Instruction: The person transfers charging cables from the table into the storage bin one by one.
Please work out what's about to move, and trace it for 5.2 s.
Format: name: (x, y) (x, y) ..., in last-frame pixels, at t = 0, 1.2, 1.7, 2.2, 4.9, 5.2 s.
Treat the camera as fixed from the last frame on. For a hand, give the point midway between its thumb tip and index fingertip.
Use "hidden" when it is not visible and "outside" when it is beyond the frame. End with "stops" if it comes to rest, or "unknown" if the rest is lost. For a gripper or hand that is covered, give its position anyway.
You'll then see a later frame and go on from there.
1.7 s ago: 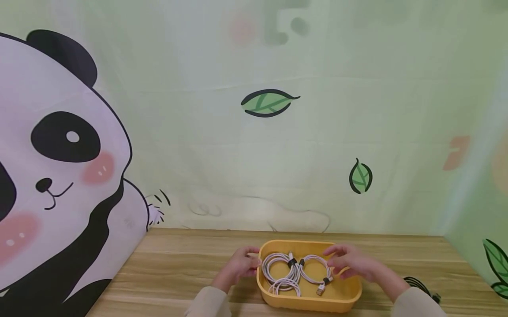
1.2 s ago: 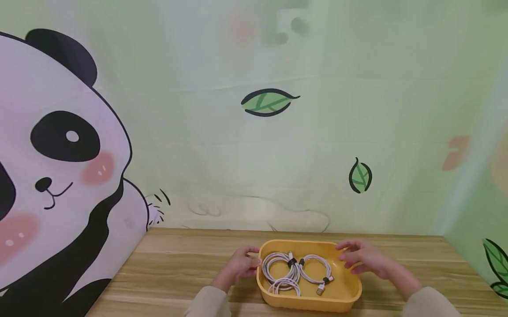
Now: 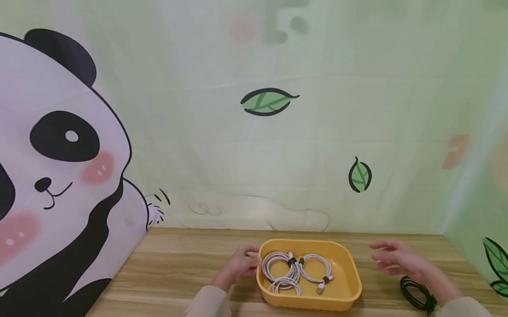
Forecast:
right hand: (357, 244) (386, 265) unknown

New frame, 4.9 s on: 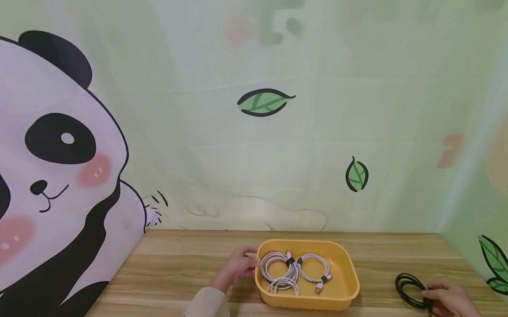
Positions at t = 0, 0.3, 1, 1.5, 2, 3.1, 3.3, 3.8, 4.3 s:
coiled black charging cable: hidden hidden (403, 283) (397, 273) (394, 267) (376, 262) (369, 261) (353, 260) (340, 261)

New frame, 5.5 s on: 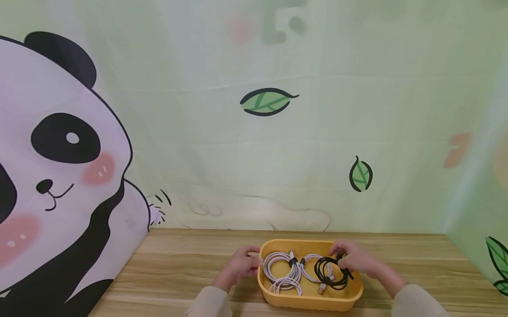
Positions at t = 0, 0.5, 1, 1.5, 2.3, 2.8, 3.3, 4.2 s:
coiled black charging cable: (332, 272) (330, 279) (332, 283) (333, 287) stops
right hand: (324, 252) (321, 257) (322, 262) (323, 266) (324, 270) (321, 266) (321, 267) (318, 263)

